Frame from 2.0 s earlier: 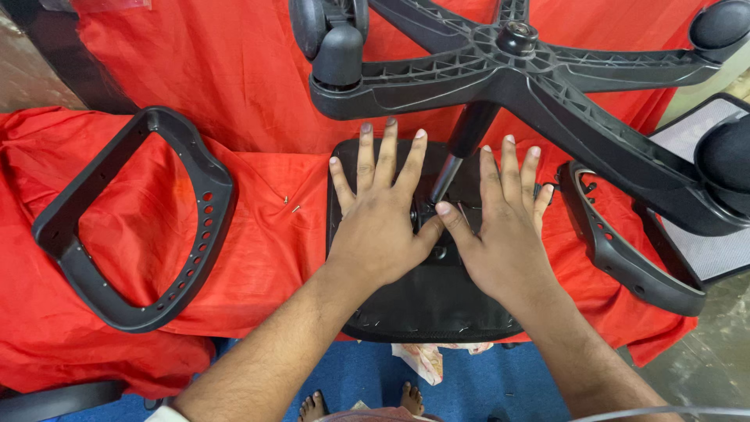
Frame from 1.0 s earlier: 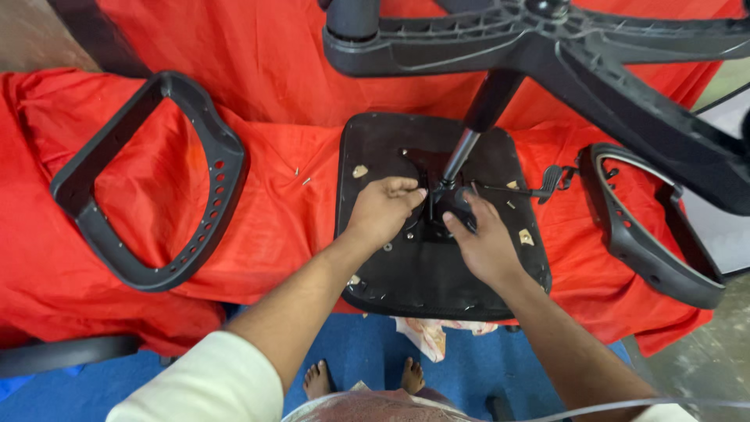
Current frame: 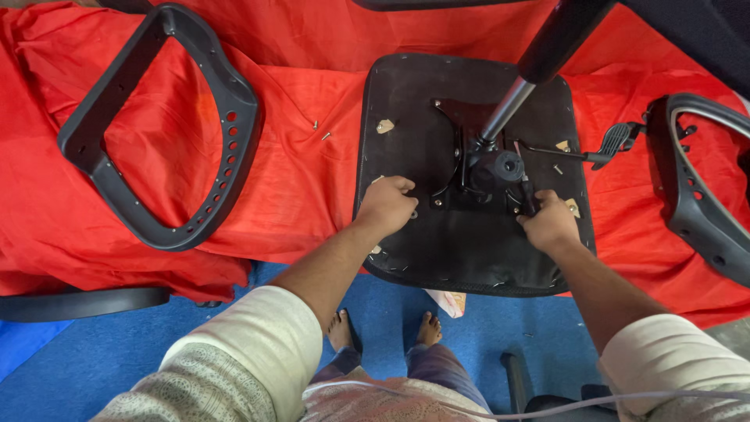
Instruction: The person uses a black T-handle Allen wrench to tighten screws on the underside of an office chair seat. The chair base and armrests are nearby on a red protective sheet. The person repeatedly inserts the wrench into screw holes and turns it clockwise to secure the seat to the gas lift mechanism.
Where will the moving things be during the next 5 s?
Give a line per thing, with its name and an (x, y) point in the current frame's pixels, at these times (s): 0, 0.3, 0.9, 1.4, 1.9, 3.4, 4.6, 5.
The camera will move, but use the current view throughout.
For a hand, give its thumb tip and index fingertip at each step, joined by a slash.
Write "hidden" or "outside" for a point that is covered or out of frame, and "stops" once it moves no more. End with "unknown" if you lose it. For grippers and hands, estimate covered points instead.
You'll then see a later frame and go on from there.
black-handled screwdriver: (527, 191) (535, 197) (520, 239) (535, 232) (563, 209) (573, 230) (630, 239) (633, 235)
left hand: (413, 201)/(411, 185) (391, 210)/(404, 196) (405, 219)/(412, 211) (403, 213)/(412, 206) (428, 229)/(434, 219) (469, 246)/(466, 234) (525, 267)/(543, 250) (524, 263)/(541, 247)
right hand: (520, 220)/(541, 195) (535, 206)/(539, 198) (526, 227)/(513, 239) (536, 219)/(528, 231) (565, 203)/(556, 215) (579, 250)/(573, 237) (635, 235)/(652, 224) (635, 231)/(649, 217)

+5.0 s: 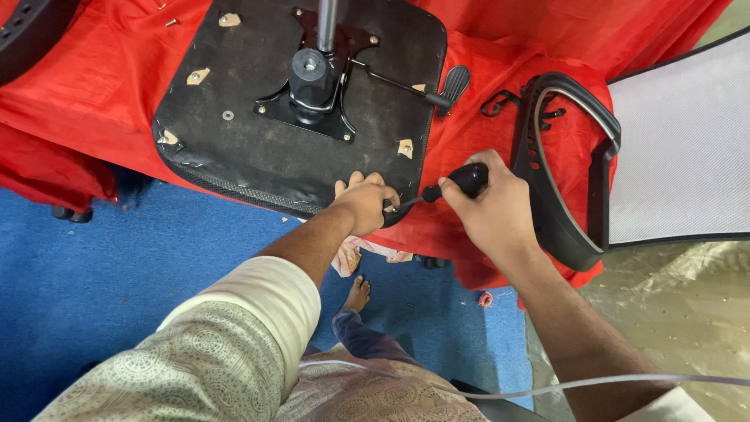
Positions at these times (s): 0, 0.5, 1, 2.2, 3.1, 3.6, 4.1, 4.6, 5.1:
black-handled screwdriver: (445, 189) (447, 188) (441, 185) (439, 189) (423, 191) (414, 190) (412, 179) (406, 184) (408, 188)
right hand: (445, 183)/(465, 174) (448, 179)/(470, 171) (442, 184)/(459, 169) (440, 185)/(458, 175) (415, 203)/(415, 178) (402, 202)/(403, 175) (400, 198)/(400, 155) (388, 195)/(393, 159) (386, 196)/(394, 179)

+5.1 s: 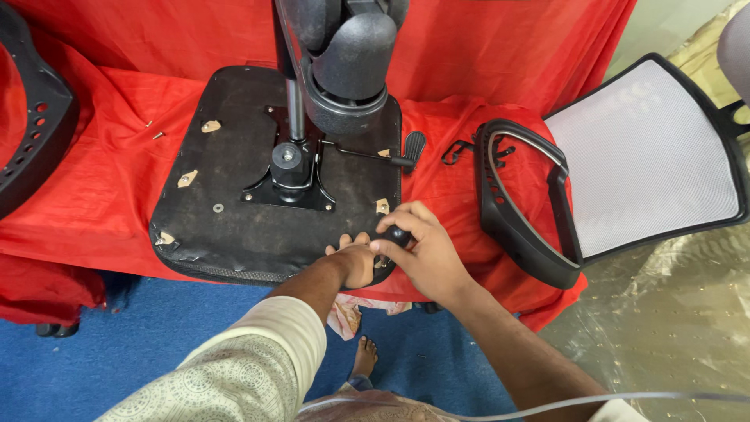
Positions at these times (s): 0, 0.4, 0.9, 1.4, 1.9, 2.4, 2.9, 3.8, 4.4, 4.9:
black-handled screwdriver: (395, 238) (399, 240) (412, 235) (417, 234) (422, 229) (418, 225) (409, 225) (409, 227) (406, 225) (398, 226)
left hand: (363, 274)/(386, 260) (361, 277)/(386, 256) (362, 273)/(387, 251) (366, 264)/(387, 254) (376, 264)/(393, 255) (369, 266)/(392, 257) (361, 270)/(389, 255) (361, 271)/(386, 255) stops
right hand: (376, 250)/(380, 233) (382, 252)/(387, 230) (407, 245)/(404, 225) (414, 244)/(417, 216) (421, 235)/(425, 210) (417, 226)/(423, 193) (410, 236)/(403, 207) (412, 237)/(410, 197) (403, 231)/(401, 200) (394, 242)/(384, 205)

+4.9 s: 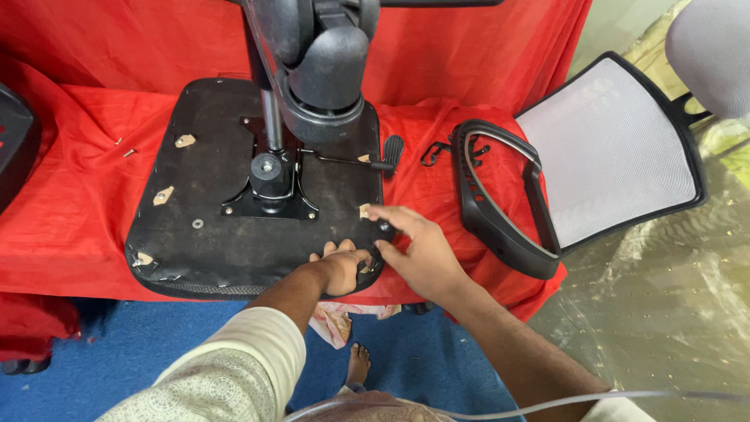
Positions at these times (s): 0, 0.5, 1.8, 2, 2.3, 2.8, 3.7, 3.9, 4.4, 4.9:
black-handled screwdriver: (382, 231) (379, 235) (386, 234) (385, 243) (382, 241) (387, 238) (398, 228) (402, 231) (396, 238) (404, 249)
left hand: (345, 282)/(372, 265) (347, 283)/(374, 265) (341, 285)/(372, 263) (342, 286)/(372, 263) (346, 287)/(371, 263) (342, 286)/(370, 265) (347, 277)/(372, 263) (350, 280)/(372, 264) (367, 272)/(373, 267) (370, 273)/(375, 275)
right hand: (379, 248)/(367, 211) (376, 253)/(366, 212) (374, 246)/(369, 219) (373, 255)/(367, 231) (380, 260)/(362, 231) (382, 249)/(370, 221) (394, 242)/(387, 202) (403, 244)/(385, 218) (395, 254)/(383, 226) (395, 265)/(386, 239)

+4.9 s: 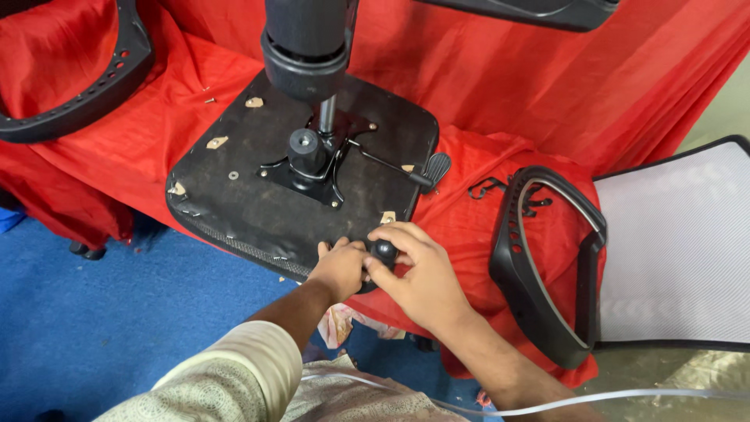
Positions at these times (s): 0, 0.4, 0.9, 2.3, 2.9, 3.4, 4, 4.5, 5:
black-handled screwdriver: (382, 253) (377, 259) (380, 255) (370, 246) (371, 240) (378, 232) (383, 221) (379, 219) (376, 223)
left hand: (362, 275)/(366, 279) (368, 279)/(378, 270) (366, 287)/(370, 278) (357, 276)/(362, 270) (354, 279)/(364, 274) (374, 263)/(374, 263) (377, 254)/(382, 242) (371, 255)/(367, 250) (360, 275)/(369, 260)
right hand: (367, 264)/(370, 238) (373, 274)/(361, 240) (373, 270)/(365, 239) (357, 254)/(361, 234) (356, 249)/(362, 228) (374, 238)/(375, 216) (384, 217)/(392, 185) (379, 222)/(386, 186) (371, 227)/(376, 193)

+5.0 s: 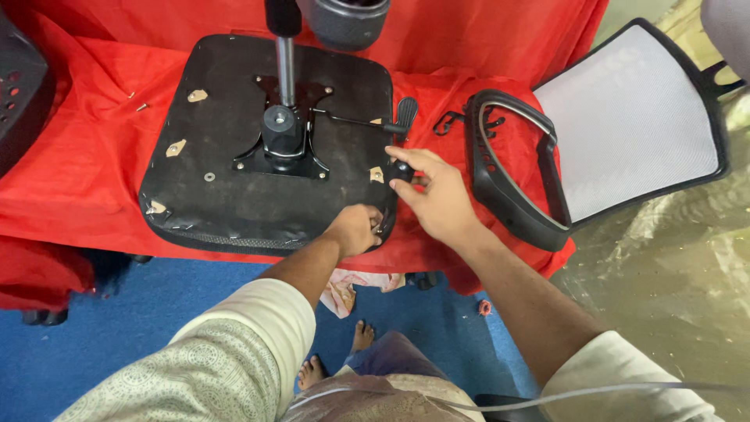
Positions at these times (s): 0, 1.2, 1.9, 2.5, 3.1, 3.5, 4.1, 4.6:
black-handled screwdriver: (397, 182) (406, 202) (428, 193) (427, 205) (426, 208) (423, 202) (421, 200) (421, 206)
left hand: (378, 240)/(381, 223) (372, 242)/(378, 236) (375, 237)/(385, 229) (387, 235)/(392, 225) (389, 232)/(396, 213) (387, 242)/(391, 224) (392, 242)/(383, 220) (396, 239)/(386, 220)
right hand: (393, 187)/(386, 152) (403, 215)/(389, 187) (428, 205)/(414, 181) (429, 220)/(410, 194) (423, 221)/(406, 193) (415, 212)/(407, 180) (416, 213)/(404, 177) (412, 219)/(401, 196)

